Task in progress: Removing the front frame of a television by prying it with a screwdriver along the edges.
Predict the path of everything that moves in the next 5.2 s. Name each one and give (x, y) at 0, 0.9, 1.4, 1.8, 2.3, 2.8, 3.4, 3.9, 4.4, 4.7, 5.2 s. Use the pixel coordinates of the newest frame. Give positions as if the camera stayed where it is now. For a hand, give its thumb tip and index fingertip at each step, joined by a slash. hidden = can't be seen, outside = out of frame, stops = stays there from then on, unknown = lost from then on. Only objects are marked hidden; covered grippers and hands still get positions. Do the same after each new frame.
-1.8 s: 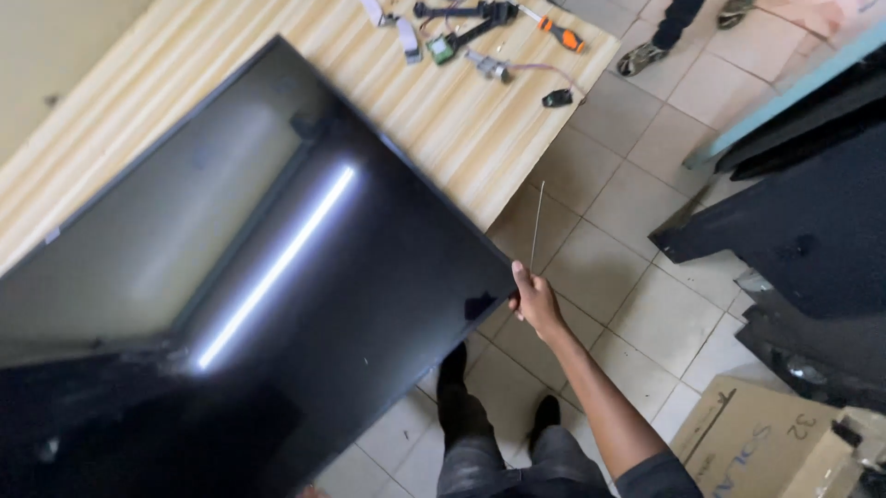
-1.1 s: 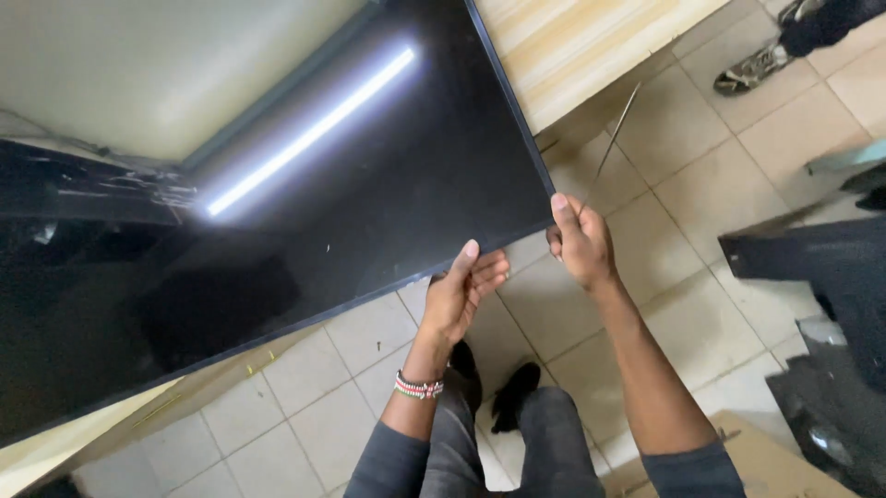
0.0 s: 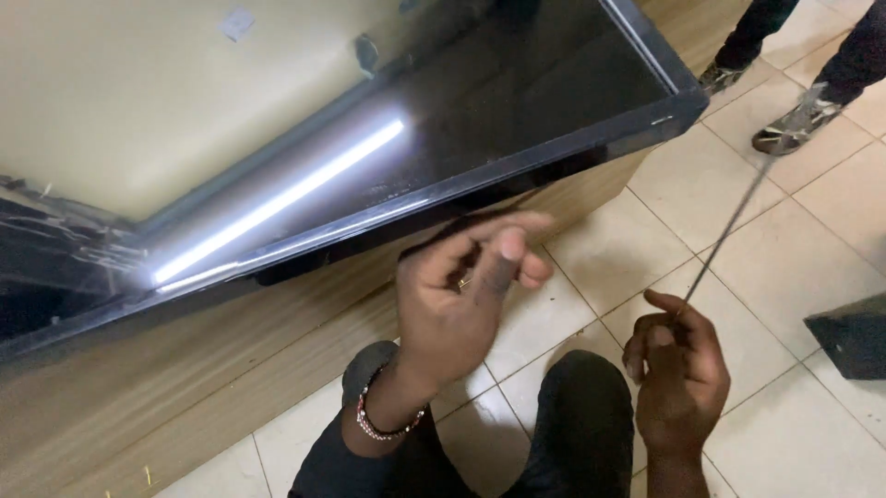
long red-handled screwdriver: (713, 256) (745, 331) (809, 350) (841, 367) (885, 390) outside outside outside outside outside outside
left hand: (518, 244)/(541, 224) (688, 246)/(696, 158) (697, 215)/(726, 152) (656, 177)/(719, 143) (584, 103)/(609, 103) (591, 104)/(613, 110) (602, 100)/(612, 103) (746, 176)/(790, 172) (737, 185)/(802, 150) (731, 188)/(777, 146) (726, 190)/(796, 127)

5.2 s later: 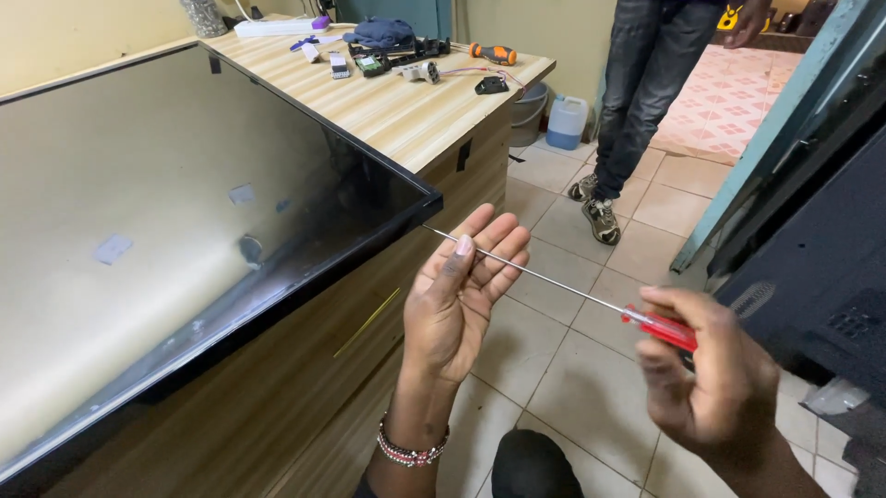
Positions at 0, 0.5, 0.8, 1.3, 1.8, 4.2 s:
long red-handled screwdriver: (570, 290) (576, 279) (578, 276) (572, 292) (569, 291) (594, 293)
left hand: (465, 239)/(489, 212) (456, 232)/(474, 213) (452, 234)/(472, 204) (448, 239)/(460, 201) (448, 243)/(459, 203) (463, 239)/(491, 220)
right hand: (643, 344)/(648, 299) (634, 320)/(644, 297) (655, 303)/(659, 290) (680, 341)/(656, 316) (662, 330)/(648, 326) unknown

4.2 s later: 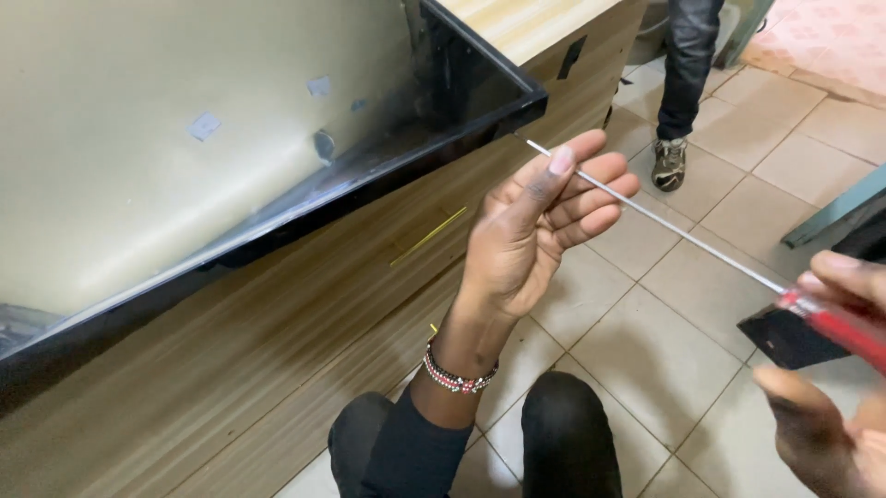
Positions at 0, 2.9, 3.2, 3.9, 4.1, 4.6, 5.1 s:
long red-handled screwdriver: (720, 257) (542, 331) (482, 318) (496, 248) (521, 238) (522, 208) (547, 191)
left hand: (560, 161)/(599, 142) (338, 259)/(350, 216) (333, 211)/(336, 206) (245, 151)/(268, 157) (274, 139)/(304, 147) (362, 126)/(397, 134) (452, 143)/(483, 121)

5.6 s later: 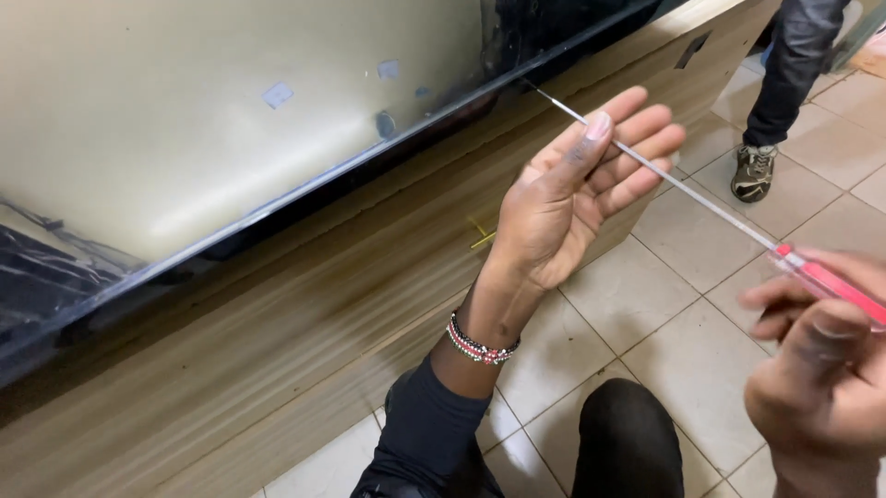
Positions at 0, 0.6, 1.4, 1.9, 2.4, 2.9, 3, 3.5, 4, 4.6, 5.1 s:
long red-handled screwdriver: (720, 212) (699, 223) (717, 235) (703, 211) (703, 224) (596, 279) (580, 288) (531, 303) (526, 306) (533, 294) (546, 290)
left hand: (604, 126)/(641, 101) (602, 128)/(616, 91) (539, 136)/(551, 112) (575, 131)/(570, 102) (539, 139)/(554, 126) (476, 271)/(486, 257) (467, 290)/(476, 284) (380, 237)/(409, 200) (387, 228)/(405, 195) (384, 222)/(401, 193) (368, 217)/(385, 214)
right hand: (826, 314)/(794, 268) (763, 300)/(796, 265) (818, 307)/(805, 287) (787, 276)/(781, 257) (795, 294)/(788, 271) unknown

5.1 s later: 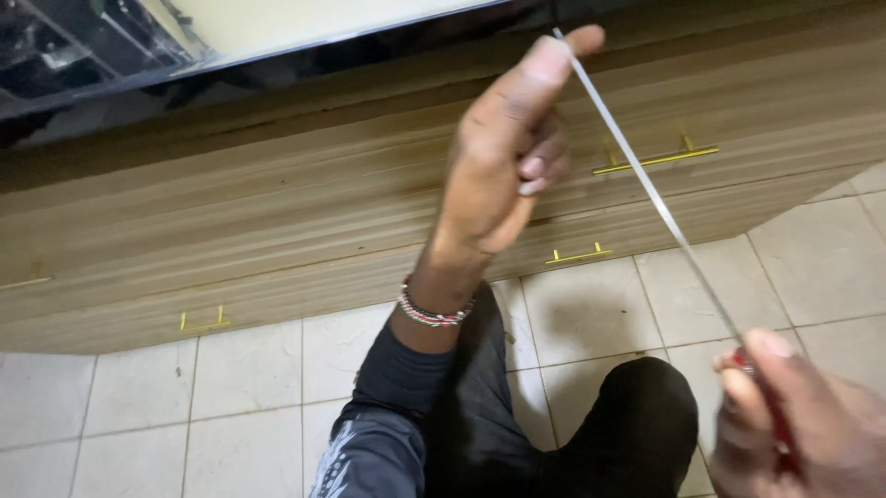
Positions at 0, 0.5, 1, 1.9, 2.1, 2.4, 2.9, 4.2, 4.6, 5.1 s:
long red-handled screwdriver: (681, 242) hidden hidden outside outside (793, 174) (747, 181) (718, 234) (693, 402) (25, 417)
left hand: (547, 64)/(562, 71) outside/(541, 36) outside outside outside outside outside outside (453, 3)/(507, 21) outside/(91, 88)

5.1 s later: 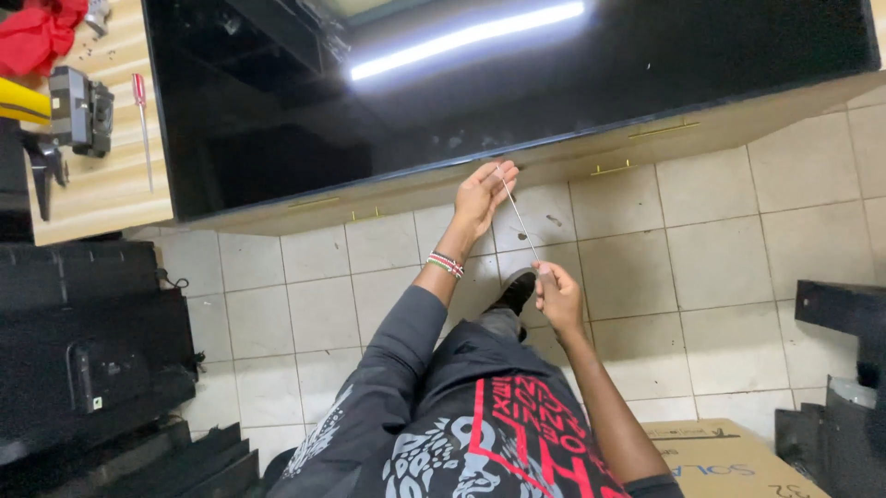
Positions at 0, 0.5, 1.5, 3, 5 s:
long red-handled screwdriver: (525, 230) (534, 221) (529, 213) (526, 211) (541, 233)
left hand: (501, 173)/(501, 163) (508, 166)/(511, 157) (517, 178)/(521, 166) (508, 149)/(506, 153) (486, 165)/(488, 166)
right hand: (545, 269)/(534, 265) (552, 261)/(552, 251) (540, 258)/(544, 250) (531, 247)/(534, 228) (543, 252)/(553, 245)

